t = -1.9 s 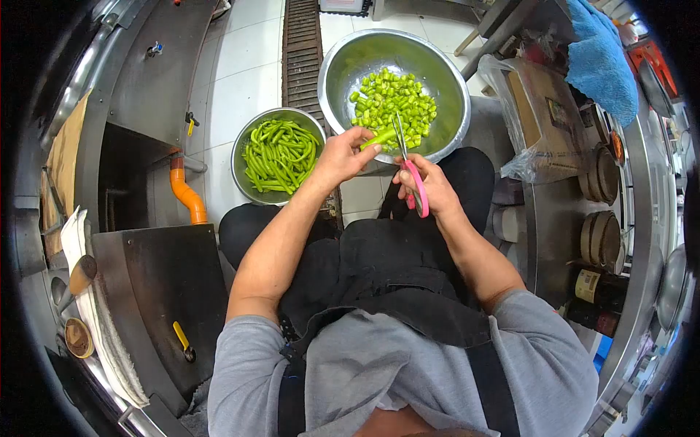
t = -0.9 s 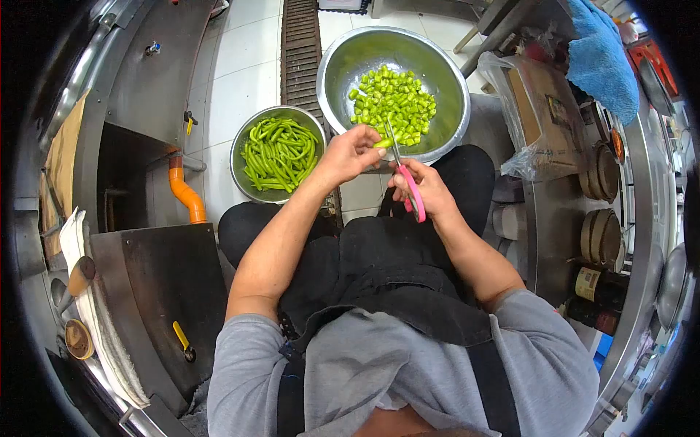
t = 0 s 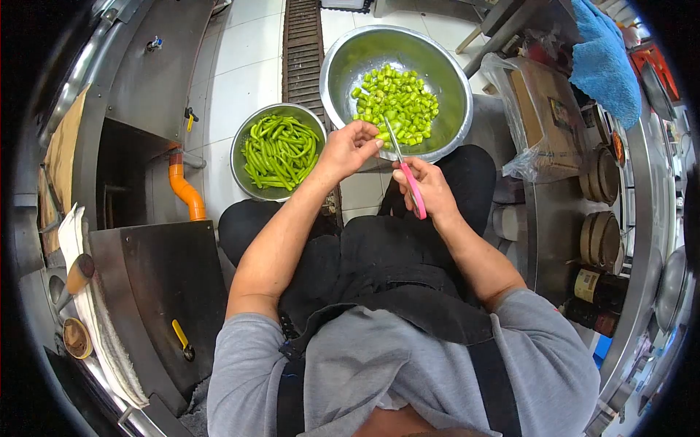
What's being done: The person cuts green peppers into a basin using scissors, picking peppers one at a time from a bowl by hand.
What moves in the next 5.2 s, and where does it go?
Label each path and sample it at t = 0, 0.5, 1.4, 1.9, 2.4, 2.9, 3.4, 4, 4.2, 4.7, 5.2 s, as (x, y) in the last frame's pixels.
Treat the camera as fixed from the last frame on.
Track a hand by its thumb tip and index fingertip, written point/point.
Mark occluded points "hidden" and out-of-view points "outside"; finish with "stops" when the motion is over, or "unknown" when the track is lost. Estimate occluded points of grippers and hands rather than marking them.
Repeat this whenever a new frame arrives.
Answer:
pink-handled scissors: (404, 167) (400, 176) (424, 156) (466, 161) (466, 159) (467, 158) (468, 158) (463, 160) (459, 160) (465, 152) (472, 155)
left hand: (380, 143)/(376, 134) (378, 141)/(374, 132) (342, 117)/(336, 102) (318, 78)/(298, 73) (331, 100)/(313, 89) (352, 123)/(342, 125) (349, 124)/(333, 124) (328, 96)/(315, 87) (320, 80)/(305, 75) (274, 178)/(271, 182) (285, 169)/(283, 175)
right hand: (393, 175)/(393, 171) (388, 186)/(387, 173) (416, 156)/(412, 154) (458, 161)/(456, 153) (457, 162)/(458, 151) (456, 163)/(458, 151) (457, 165)/(460, 152) (451, 166)/(455, 152) (447, 168)/(451, 152) (462, 152)/(461, 142) (480, 151)/(467, 142)

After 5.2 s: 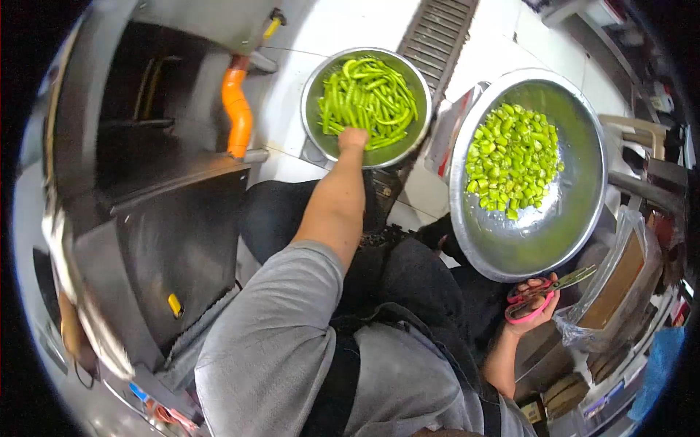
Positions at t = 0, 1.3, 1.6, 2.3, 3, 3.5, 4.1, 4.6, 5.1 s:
pink-handled scissors: (546, 292) (555, 307) (546, 313) (501, 275) (532, 305) (530, 299) (519, 302) (511, 299) (509, 296)
green pepper: hidden (285, 140) (309, 135) (293, 130) (553, 262) (518, 272) (511, 273) (512, 243) (497, 253)
left hand: (362, 132)/(357, 136) (292, 163)/(292, 152) (312, 159)/(311, 152) (293, 154)/(298, 147) (522, 281)/(522, 256) (500, 283)/(503, 263) (497, 282)/(500, 266) (498, 252)/(495, 235) (498, 269)/(491, 249)
right hand: (555, 296)/(553, 274) (560, 309)/(565, 288) (561, 317)/(550, 300) (505, 269)/(494, 246) (518, 316)/(532, 291) (521, 308)/(524, 285) (511, 310)/(514, 287) (499, 311)/(502, 289) (499, 302)/(499, 290)

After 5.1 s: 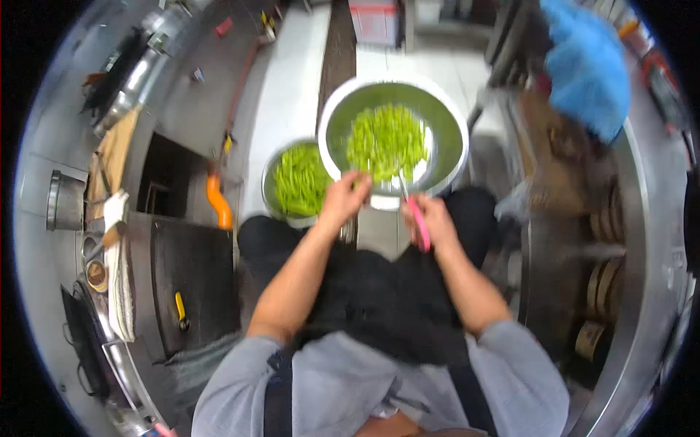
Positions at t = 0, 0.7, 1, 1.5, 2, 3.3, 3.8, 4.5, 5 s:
pink-handled scissors: (410, 203) (412, 201) (406, 204) (409, 203) (406, 205) (404, 206) (406, 205) (429, 195) (442, 170)
green pepper: (366, 175) (380, 181) (368, 166) (377, 175) (391, 178) (383, 167) (390, 173) hidden hidden
left hand: (370, 181)/(367, 179) (380, 189)/(379, 177) (367, 173)/(362, 167) (373, 180)/(371, 173) (385, 184)/(384, 175) (382, 170)/(378, 166) (391, 177)/(387, 173) (290, 140)/(287, 131) (334, 226)/(330, 208)
right hand: (402, 209)/(403, 206) (401, 210)/(403, 207) (396, 211)/(396, 204) (398, 210)/(399, 206) (395, 214)/(395, 202) (393, 215)/(395, 204) (395, 212)/(396, 205) (421, 200)/(420, 186) (438, 173)/(439, 163)

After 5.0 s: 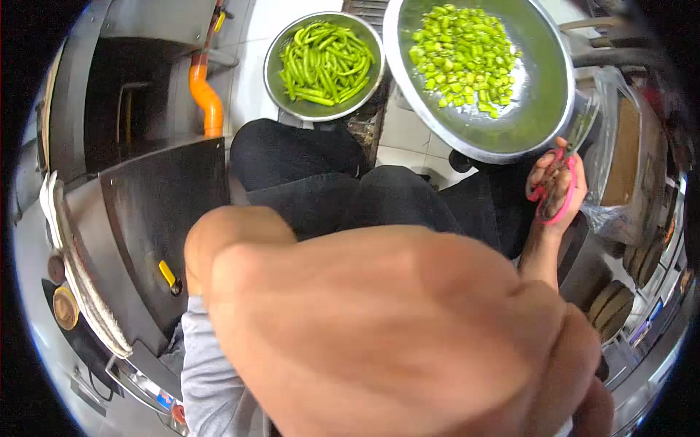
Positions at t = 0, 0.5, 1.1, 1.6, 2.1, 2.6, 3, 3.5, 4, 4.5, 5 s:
pink-handled scissors: (565, 158) (575, 169) (573, 159) (570, 176) (504, 176) (512, 170) (500, 181) (503, 185) (501, 181) (500, 183) (490, 187)
green pepper: hidden hidden hidden (294, 59) (441, 86) (470, 139) (455, 123) (466, 145) (460, 127) (461, 144) (471, 152)
left hand: (523, 373)/(540, 360) (310, 66)/(303, 65) (315, 80)/(311, 82) (301, 69)/(303, 72) (394, 121)/(390, 104) (429, 165)/(428, 146) (413, 149)/(409, 135) (431, 171)/(425, 150) (433, 153)/(428, 136) (441, 167)/(438, 150) (452, 173)/(450, 156)
right hand: (567, 168)/(558, 139) (574, 178)/(571, 151) (573, 156)/(575, 147) (563, 178)/(567, 151) (491, 189)/(493, 155) (503, 177)/(497, 155) (492, 192)/(484, 173) (494, 195)/(487, 167) (489, 191)/(485, 173) (487, 190)/(481, 175) (478, 195)/(476, 176)

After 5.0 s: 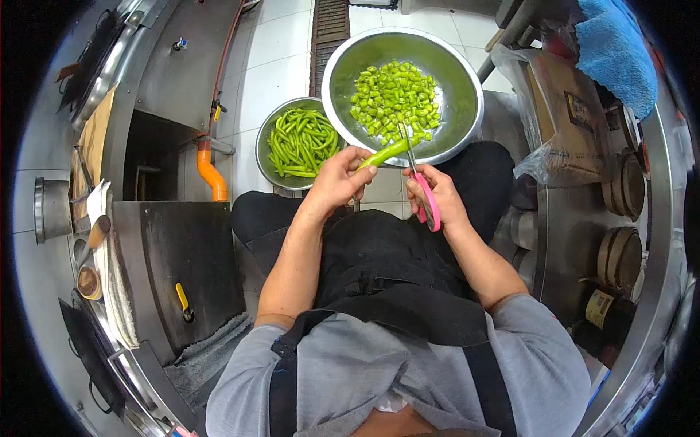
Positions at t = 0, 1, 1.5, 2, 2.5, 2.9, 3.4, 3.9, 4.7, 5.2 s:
pink-handled scissors: (417, 177) (417, 185) (419, 179) (415, 181) (412, 187) (417, 182) (415, 181) (418, 184) (423, 174) (483, 147)
left hand: (376, 171)/(375, 162) (379, 154)/(375, 146) (382, 157)/(377, 146) (394, 164)/(392, 151) (390, 155)/(384, 143) (389, 154)/(383, 144) (397, 158)/(392, 148) (387, 148)/(380, 139) (391, 141)/(384, 129) (285, 110)/(282, 108)
right hand: (406, 184)/(406, 175) (406, 196)/(405, 185) (406, 186)/(407, 180) (402, 188)/(400, 178) (401, 196)/(400, 183) (405, 191)/(405, 185) (401, 189)/(400, 176) (406, 190)/(406, 185) (408, 183)/(409, 177) (472, 148)/(471, 136)

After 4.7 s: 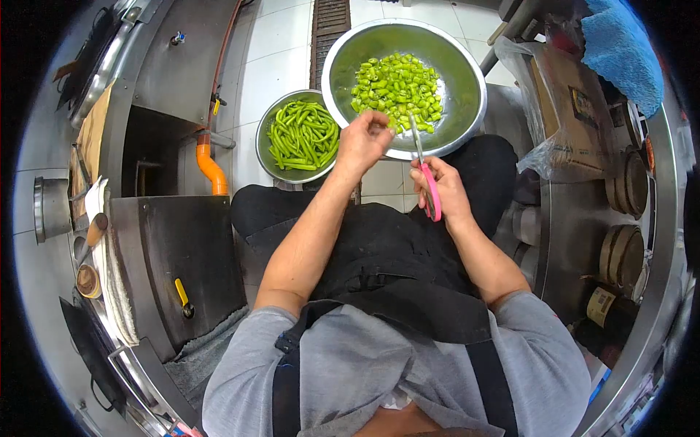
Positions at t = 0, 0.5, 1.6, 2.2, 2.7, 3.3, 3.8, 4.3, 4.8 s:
pink-handled scissors: (424, 167) (486, 141) (467, 121) (454, 148) (449, 152) (448, 150) (448, 152) (443, 154) (439, 156)
green pepper: hidden hidden hidden (308, 97) (408, 118) (399, 111) (396, 125) (406, 134) (409, 134)
left hand: (392, 134)/(385, 121) (284, 102)/(282, 100) (303, 144)/(304, 151) (291, 116)/(298, 120) (383, 137)/(387, 142) (374, 133)/(378, 138) (374, 141)/(378, 147) (387, 145)/(390, 150) (397, 145)/(397, 149)
right hand: (409, 176)/(410, 170) (475, 141)/(474, 129) (454, 123)/(465, 118) (440, 155)/(440, 139) (436, 161)/(435, 144) (437, 160)/(435, 145) (437, 160)/(434, 152) (433, 162)/(430, 152) (428, 167)/(426, 153)

